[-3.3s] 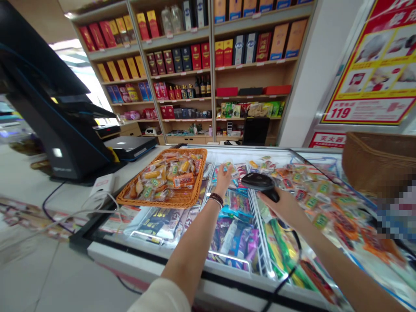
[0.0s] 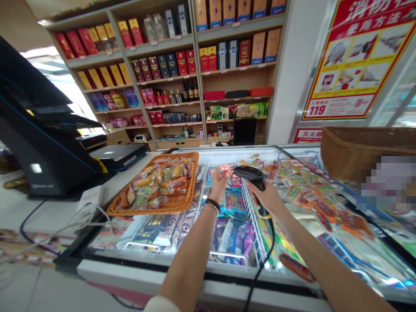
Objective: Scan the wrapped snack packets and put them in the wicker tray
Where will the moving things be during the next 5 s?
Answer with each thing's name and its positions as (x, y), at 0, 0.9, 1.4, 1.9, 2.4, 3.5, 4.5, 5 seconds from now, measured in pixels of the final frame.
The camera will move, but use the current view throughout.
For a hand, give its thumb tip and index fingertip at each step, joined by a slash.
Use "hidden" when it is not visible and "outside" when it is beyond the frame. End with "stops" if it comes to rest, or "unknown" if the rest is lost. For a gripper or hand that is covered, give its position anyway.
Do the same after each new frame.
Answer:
black handheld barcode scanner: (254, 179) (227, 167) (291, 172) (283, 183) (268, 184) (257, 180) (260, 179) (240, 167)
small orange snack packet: hidden hidden hidden hidden (233, 171) (229, 172) (229, 171) (214, 164)
left hand: (232, 173)/(226, 167) (177, 166)/(177, 154) (267, 172)/(269, 165) (264, 182)/(264, 177) (238, 168)/(236, 173) (238, 174)/(233, 169) (237, 172)/(233, 167) (222, 163)/(217, 158)
right hand: (245, 182)/(254, 193) (217, 166)/(223, 171) (280, 168)/(284, 176) (275, 179)/(279, 187) (259, 182)/(267, 191) (252, 185)/(259, 196) (255, 185)/(263, 195) (235, 174)/(242, 183)

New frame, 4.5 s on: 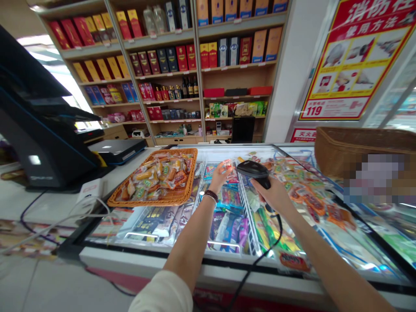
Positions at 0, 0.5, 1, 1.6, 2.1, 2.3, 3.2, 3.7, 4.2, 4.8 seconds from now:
black handheld barcode scanner: (255, 173) (237, 162) (229, 159) (302, 178) (261, 172) (247, 171) (246, 174) (221, 158) (230, 153) (270, 175)
small orange snack packet: (226, 166) (213, 159) hidden hidden hidden hidden hidden hidden hidden hidden
snack packet with green label: hidden hidden hidden hidden hidden (220, 161) (216, 159) (173, 146) hidden hidden
left hand: (235, 167)/(231, 163) (220, 158)/(215, 154) (201, 155)/(196, 145) (285, 177)/(286, 175) unknown
right hand: (251, 179)/(258, 189) (232, 169)/(239, 177) (220, 158)/(229, 166) (293, 172)/(295, 182) (254, 172)/(260, 179) (244, 177)/(249, 183) (242, 180)/(249, 186) (214, 162)/(222, 170) (221, 152)/(227, 161) (262, 169)/(267, 180)

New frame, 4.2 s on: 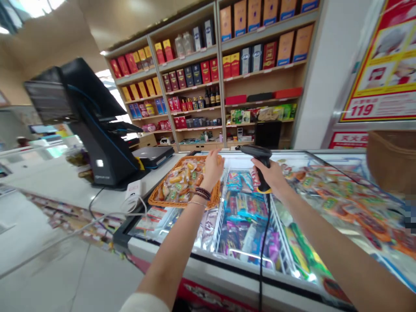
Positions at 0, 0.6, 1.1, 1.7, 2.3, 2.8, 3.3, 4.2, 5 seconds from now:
black handheld barcode scanner: (260, 161) (307, 186) (275, 180) (274, 184) (278, 184) (278, 181) (232, 160) (320, 183) (292, 180)
snack packet with green label: hidden (265, 177) (244, 169) (242, 171) (239, 168) (236, 164) hidden hidden hidden
yellow wrapped snack packet: hidden hidden hidden (271, 168) (271, 168) hidden hidden (286, 166) (258, 166)
left hand: (224, 160)/(224, 151) (277, 182)/(268, 176) (252, 168)/(246, 168) (249, 167)/(243, 167) (246, 165)/(240, 165) (242, 160)/(237, 160) (203, 159)/(200, 156) (286, 165)/(284, 165) (262, 162)/(258, 165)
right hand: (250, 160)/(257, 169) (297, 179)/(304, 192) (271, 185)/(279, 193) (271, 189)/(280, 198) (274, 190)/(281, 199) (274, 188)/(284, 197) (223, 161)/(231, 167) (310, 177)/(314, 187) (287, 185)/(293, 194)

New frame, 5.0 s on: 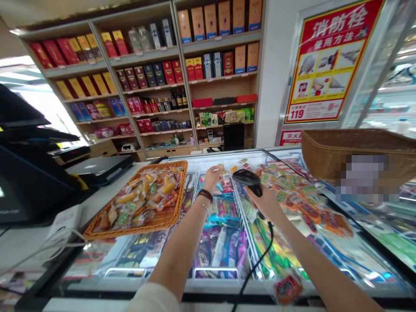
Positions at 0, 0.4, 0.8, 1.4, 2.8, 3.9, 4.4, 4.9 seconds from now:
black handheld barcode scanner: (249, 181) (242, 184) (236, 181) (200, 165) (259, 183) (238, 182) (237, 182) (200, 169)
yellow wrapped snack packet: (220, 170) (213, 170) (206, 165) (158, 170) hidden hidden hidden hidden
small clear-wrapped snack packet: hidden hidden hidden hidden hidden (211, 171) (207, 167) (157, 166)
left hand: (225, 165)/(222, 168) (218, 163)/(215, 165) (211, 161)/(208, 162) (161, 165)/(159, 166) unknown
right hand: (245, 187)/(250, 195) (239, 191)/(243, 197) (233, 189)/(239, 195) (195, 172)/(204, 179) (251, 182)/(257, 190) (236, 190)/(239, 192) (235, 190)/(240, 193) (192, 170)/(201, 176)

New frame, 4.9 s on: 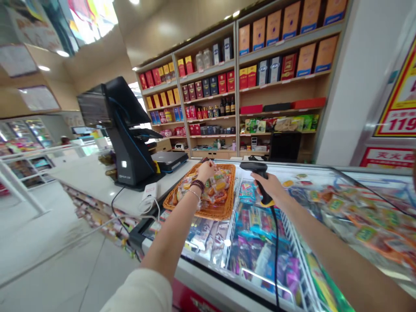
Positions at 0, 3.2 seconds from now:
left hand: (214, 166)/(213, 168) (218, 164)/(214, 156)

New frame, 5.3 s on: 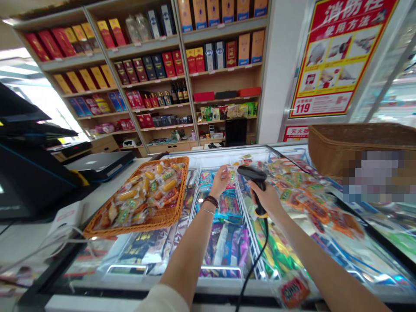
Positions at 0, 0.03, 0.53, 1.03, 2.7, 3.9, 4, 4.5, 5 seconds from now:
black handheld barcode scanner: (255, 180) (255, 180) (255, 181) (220, 165) (266, 180) (259, 180) stops
pale wrapped snack packet: (229, 172) (229, 173) (229, 173) (176, 157) hidden hidden hidden hidden hidden
left hand: (233, 174)/(230, 166) (233, 174)/(230, 166) (232, 174)/(229, 167) (178, 157)/(174, 151) (242, 170)/(244, 167) (236, 172)/(235, 167) stops
right hand: (246, 182)/(253, 189) (246, 182)/(253, 190) (247, 182)/(255, 191) (210, 166)/(217, 174) (258, 177)/(262, 186) (251, 182)/(258, 192) stops

